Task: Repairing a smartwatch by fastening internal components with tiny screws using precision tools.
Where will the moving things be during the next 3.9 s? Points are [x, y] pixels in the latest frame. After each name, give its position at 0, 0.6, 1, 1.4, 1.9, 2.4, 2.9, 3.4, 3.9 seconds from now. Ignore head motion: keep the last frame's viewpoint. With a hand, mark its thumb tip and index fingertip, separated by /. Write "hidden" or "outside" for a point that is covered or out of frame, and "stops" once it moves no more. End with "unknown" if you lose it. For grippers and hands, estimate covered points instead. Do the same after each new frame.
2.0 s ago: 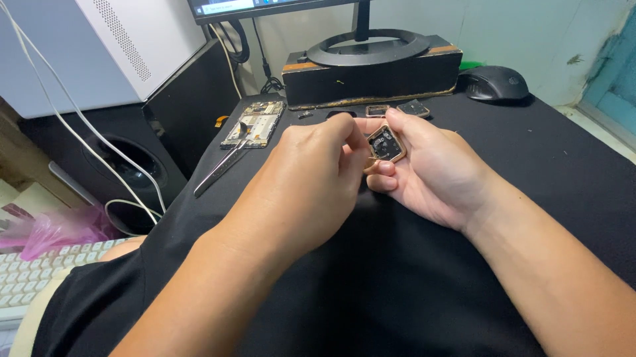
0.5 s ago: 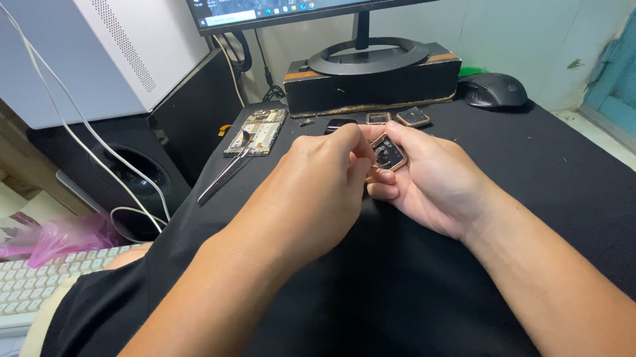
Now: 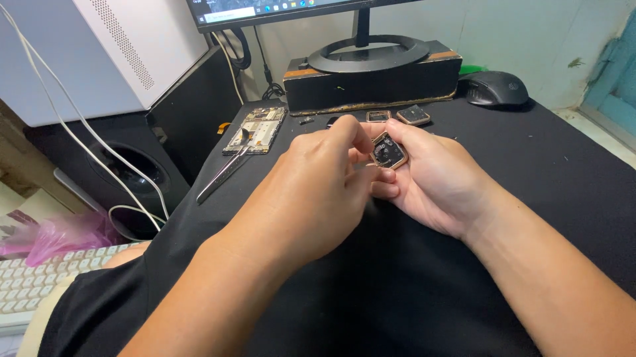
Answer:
gold smartwatch case: [389, 152] [389, 152] [389, 152] [387, 152] [384, 157] [385, 153] [350, 143] [360, 139] [360, 139]
dark gray smartwatch case: hidden hidden hidden hidden hidden hidden hidden [430, 144] [390, 168]
gold precision screwdriver: hidden hidden hidden [371, 168] [329, 165] [296, 162] [271, 160] [288, 137] [311, 107]
left hand: [359, 161]/[363, 167] [358, 158]/[361, 167] [362, 157]/[366, 166] [357, 158]/[370, 162] [283, 168]/[292, 164] [276, 165]/[275, 140] [261, 160]/[270, 162] [254, 171]/[275, 159] [341, 111]/[356, 120]
right hand: [384, 119]/[352, 136] [386, 119]/[352, 134] [387, 118]/[353, 134] [387, 118]/[350, 131] [377, 149]/[359, 130] [378, 154]/[358, 140] [359, 134]/[358, 128] [404, 148]/[427, 132] [380, 189]/[371, 157]

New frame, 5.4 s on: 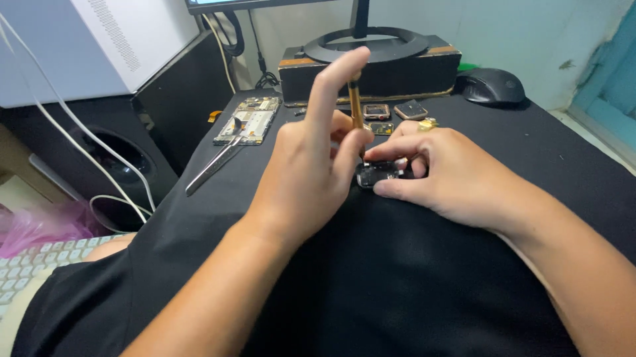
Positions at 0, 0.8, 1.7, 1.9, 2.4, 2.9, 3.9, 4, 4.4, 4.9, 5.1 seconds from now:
gold precision screwdriver: [356, 111] [359, 112] [352, 111] [350, 111] [348, 113] [343, 113] [335, 114] [329, 112] [353, 124] [371, 142] [370, 144]
left hand: [362, 135]/[361, 53] [364, 129]/[364, 58] [354, 129]/[349, 49] [362, 130]/[346, 52] [358, 131]/[341, 52] [351, 138]/[333, 54] [351, 131]/[319, 56] [347, 126]/[308, 54] [348, 150]/[357, 102] [354, 164]/[380, 113] [355, 168]/[380, 114]

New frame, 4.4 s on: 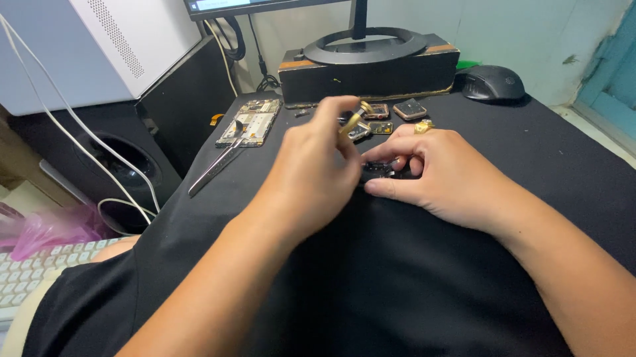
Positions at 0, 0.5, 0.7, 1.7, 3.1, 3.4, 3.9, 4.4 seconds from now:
dark gray smartwatch case: [378, 172] [377, 172] [377, 172] [369, 172] [366, 178] stops
gold precision screwdriver: [350, 124] [368, 142] [368, 143] [268, 99] [330, 121] stops
left hand: [345, 149]/[353, 102] [352, 164]/[377, 113] [353, 167]/[377, 113] [272, 110]/[281, 105] [341, 127]/[321, 70] [340, 129]/[322, 71] [346, 128]/[330, 68] [342, 128]/[325, 70]
right hand: [369, 191]/[355, 167] [363, 189]/[356, 169] [364, 189]/[355, 168] [370, 191]/[361, 164] stops

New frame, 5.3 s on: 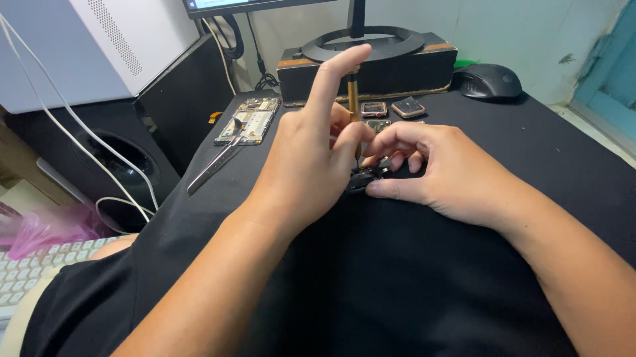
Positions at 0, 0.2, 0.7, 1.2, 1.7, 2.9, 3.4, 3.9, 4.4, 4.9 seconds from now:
gold precision screwdriver: [354, 112] [350, 109] [349, 115] [351, 112] [349, 110] [347, 114] [345, 114] [345, 114] [333, 111] [265, 107]
left hand: [352, 128]/[365, 49] [355, 120]/[358, 50] [362, 127]/[359, 57] [354, 127]/[360, 49] [348, 123]/[353, 50] [355, 129]/[354, 51] [353, 130]/[351, 52] [355, 128]/[351, 53] [345, 131]/[322, 47] [283, 118]/[272, 108]
right hand: [371, 193]/[369, 169] [370, 191]/[360, 178] [369, 193]/[359, 174] [370, 193]/[362, 179] [369, 193]/[361, 177] [369, 191]/[357, 176] [368, 190]/[356, 177] [369, 192]/[359, 179] [369, 192]/[363, 173] [369, 190]/[362, 162]

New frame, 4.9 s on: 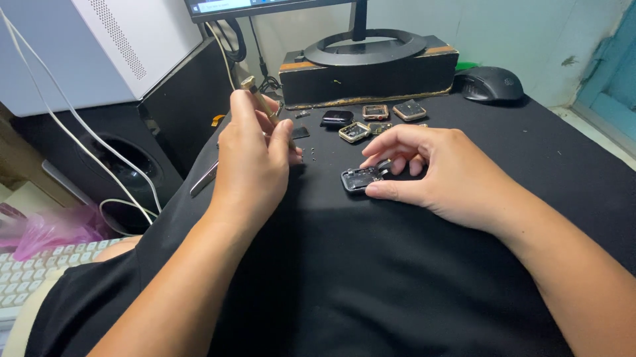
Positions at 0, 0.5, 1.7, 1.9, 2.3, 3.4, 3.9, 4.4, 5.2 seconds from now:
gold precision screwdriver: [266, 111] [253, 102] [356, 113] [360, 114] [358, 112] [362, 113] [359, 112] stops
left hand: [285, 122]/[274, 113] [268, 104]/[256, 99] [354, 135]/[364, 59] [366, 132]/[370, 60] [358, 126]/[367, 55] [371, 129]/[374, 57] [361, 132]/[365, 55] [360, 131]/[364, 55] [358, 135]/[357, 53]

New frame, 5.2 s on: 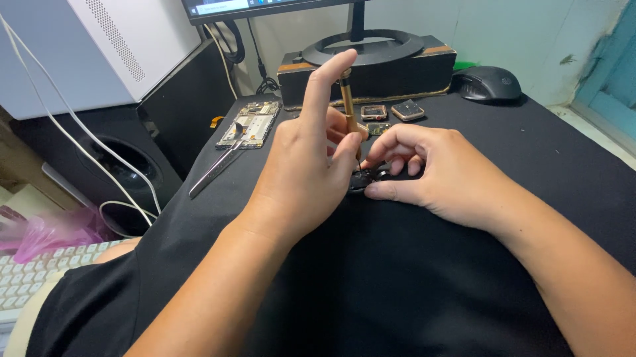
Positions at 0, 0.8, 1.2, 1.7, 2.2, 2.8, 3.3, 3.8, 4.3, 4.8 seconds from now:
gold smartwatch case: hidden [353, 133] [353, 133] [353, 133] [353, 133] [353, 133] [351, 133] [348, 155] [358, 164] [358, 169]
dark gray smartwatch case: [364, 178] [360, 179] [363, 175] [397, 150] [419, 125] [404, 118] hidden hidden hidden hidden
gold precision screwdriver: [351, 115] [331, 115] [246, 121] [224, 120] [231, 125] [240, 126] [240, 126] [243, 128] [317, 145] [326, 149]
left hand: [355, 136]/[352, 54] [341, 129]/[308, 65] [259, 120]/[245, 116] [230, 115]/[221, 116] [236, 117]/[228, 118] [244, 119]/[240, 117] [243, 119]/[240, 116] [244, 120]/[244, 116] [339, 149]/[327, 165] [351, 159]/[344, 172]
right hand: [368, 194]/[370, 170] [367, 195]/[366, 169] [368, 190]/[368, 165] [393, 164]/[401, 146] [415, 133]/[425, 118] [376, 145]/[379, 119] [359, 149]/[354, 124] [345, 168]/[342, 156] [354, 174]/[350, 161] [353, 186]/[351, 153]

